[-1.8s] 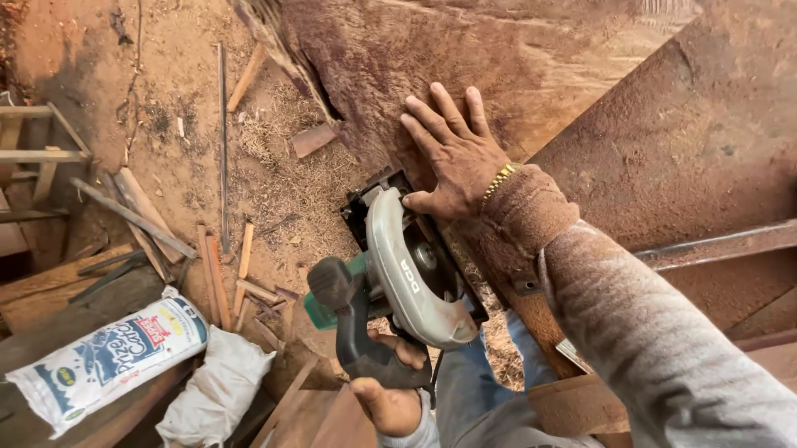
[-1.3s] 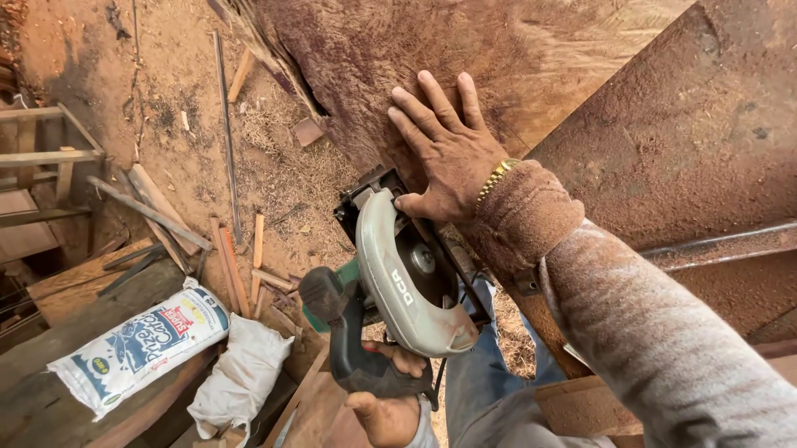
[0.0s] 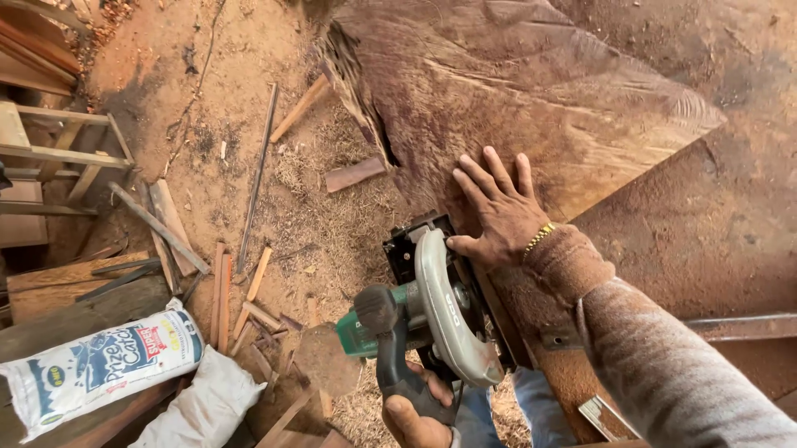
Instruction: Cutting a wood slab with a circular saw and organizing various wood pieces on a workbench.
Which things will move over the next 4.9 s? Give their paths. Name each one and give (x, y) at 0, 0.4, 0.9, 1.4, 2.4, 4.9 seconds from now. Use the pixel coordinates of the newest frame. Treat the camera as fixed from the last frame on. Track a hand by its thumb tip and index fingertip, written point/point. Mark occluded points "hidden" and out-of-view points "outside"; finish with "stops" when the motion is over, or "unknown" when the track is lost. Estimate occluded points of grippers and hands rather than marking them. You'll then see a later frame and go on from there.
green and silver circular saw: (423, 311) (419, 300) (413, 281) (413, 271) (398, 249) hidden
large reddish-brown wood slab: (504, 112) (494, 96) (499, 94) (500, 91) (525, 107) (519, 127)
left hand: (393, 432)/(415, 391) (386, 372)/(413, 341) (387, 353)/(411, 325) (388, 333)/(410, 311) (353, 315)/(388, 293) unknown
right hand: (452, 247)/(460, 170) (448, 230)/(458, 164) (441, 215)/(447, 134) (437, 209)/(444, 133) (445, 188)/(458, 144) (501, 111)/(568, 19)

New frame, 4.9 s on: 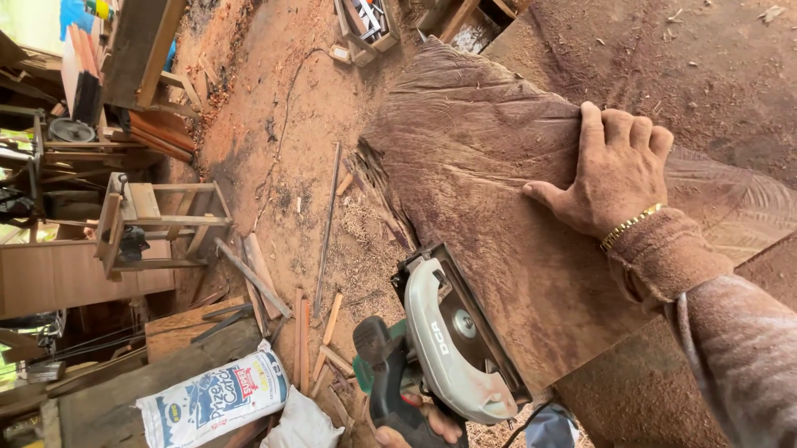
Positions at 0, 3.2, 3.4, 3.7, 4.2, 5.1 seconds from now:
green and silver circular saw: hidden hidden (420, 291) (420, 288) (416, 278) (401, 255)
right hand: (527, 195)/(592, 102) (545, 198)/(605, 104) stops

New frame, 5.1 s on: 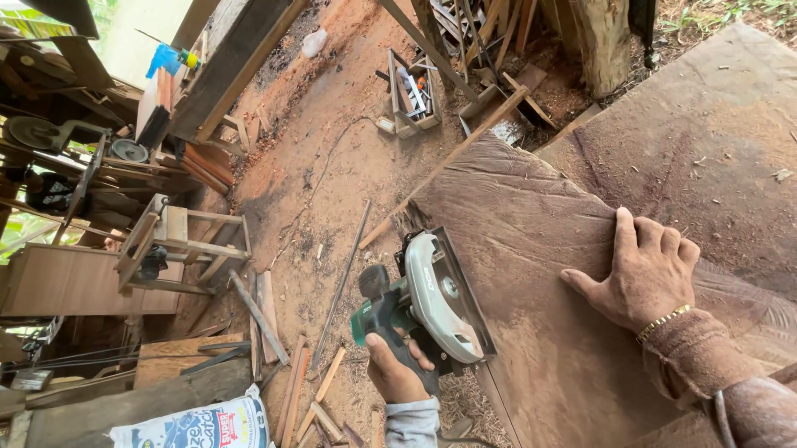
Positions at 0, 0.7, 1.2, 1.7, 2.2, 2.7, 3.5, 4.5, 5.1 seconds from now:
green and silver circular saw: (421, 305) (418, 286) (411, 273) (410, 258) (405, 250) (423, 312) (427, 325) (425, 309) (422, 296)
left hand: (367, 337)/(401, 332) (364, 312)/(398, 310) (360, 295)/(394, 293) (359, 276)/(392, 276) (356, 264)/(389, 267) (374, 347)/(409, 340) (375, 361)/(411, 354) (372, 342)/(407, 337) (371, 323)/(406, 321)

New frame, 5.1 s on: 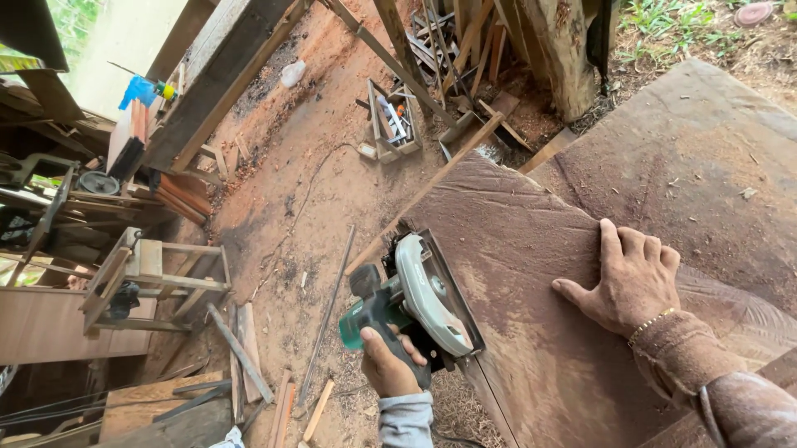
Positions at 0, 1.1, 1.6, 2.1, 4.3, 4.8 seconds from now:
green and silver circular saw: (411, 302) (400, 271) (396, 257) (378, 235) outside outside
left hand: (361, 331)/(395, 329) (352, 287)/(386, 289) (348, 267)/(381, 272) (335, 241)/(366, 248) outside outside

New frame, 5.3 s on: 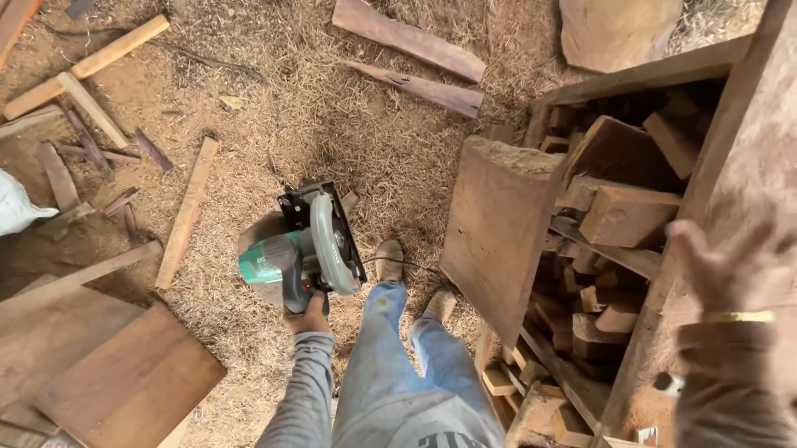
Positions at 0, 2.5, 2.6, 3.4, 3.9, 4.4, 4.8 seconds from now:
green and silver circular saw: (305, 246) (326, 277) (325, 265) (328, 282) (313, 264) (271, 239) (240, 302)
tapered wood offcut with ragged edge: (426, 90) (422, 121) (431, 120) (429, 175) (408, 177) (403, 170) (448, 180)
left hand: (318, 291)/(306, 285) (350, 329)/(339, 325) (345, 305)/(333, 300) (285, 325)/(322, 293) (269, 300)/(310, 289) (227, 274)/(277, 260) (228, 332)/(221, 324)
right hand: (656, 237)/(760, 197) (449, 108)/(413, 136) (448, 132)/(422, 148) (439, 186)/(434, 158) (399, 191)/(390, 166) (388, 194)/(366, 165) (417, 161)/(437, 153)

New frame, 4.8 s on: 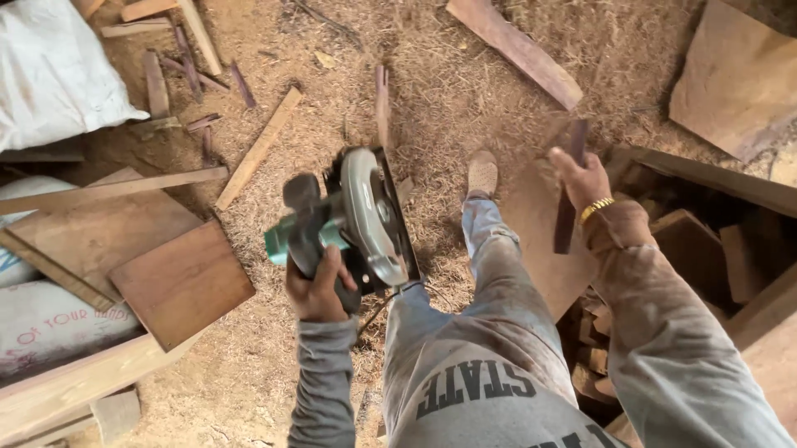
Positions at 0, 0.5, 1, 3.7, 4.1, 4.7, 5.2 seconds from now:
green and silver circular saw: (349, 224) (343, 245) (354, 215) hidden hidden (425, 225) (428, 214)
tapered wood offcut with ragged edge: (570, 187) hidden hidden (441, 71) stops
left hand: (331, 247)/(322, 237) (333, 274)/(322, 256) (357, 252)/(340, 239) unknown
right hand: (545, 156)/(563, 154) (501, 127)/(521, 113) (558, 295)/(566, 286) outside outside outside (753, 339)/(774, 318)

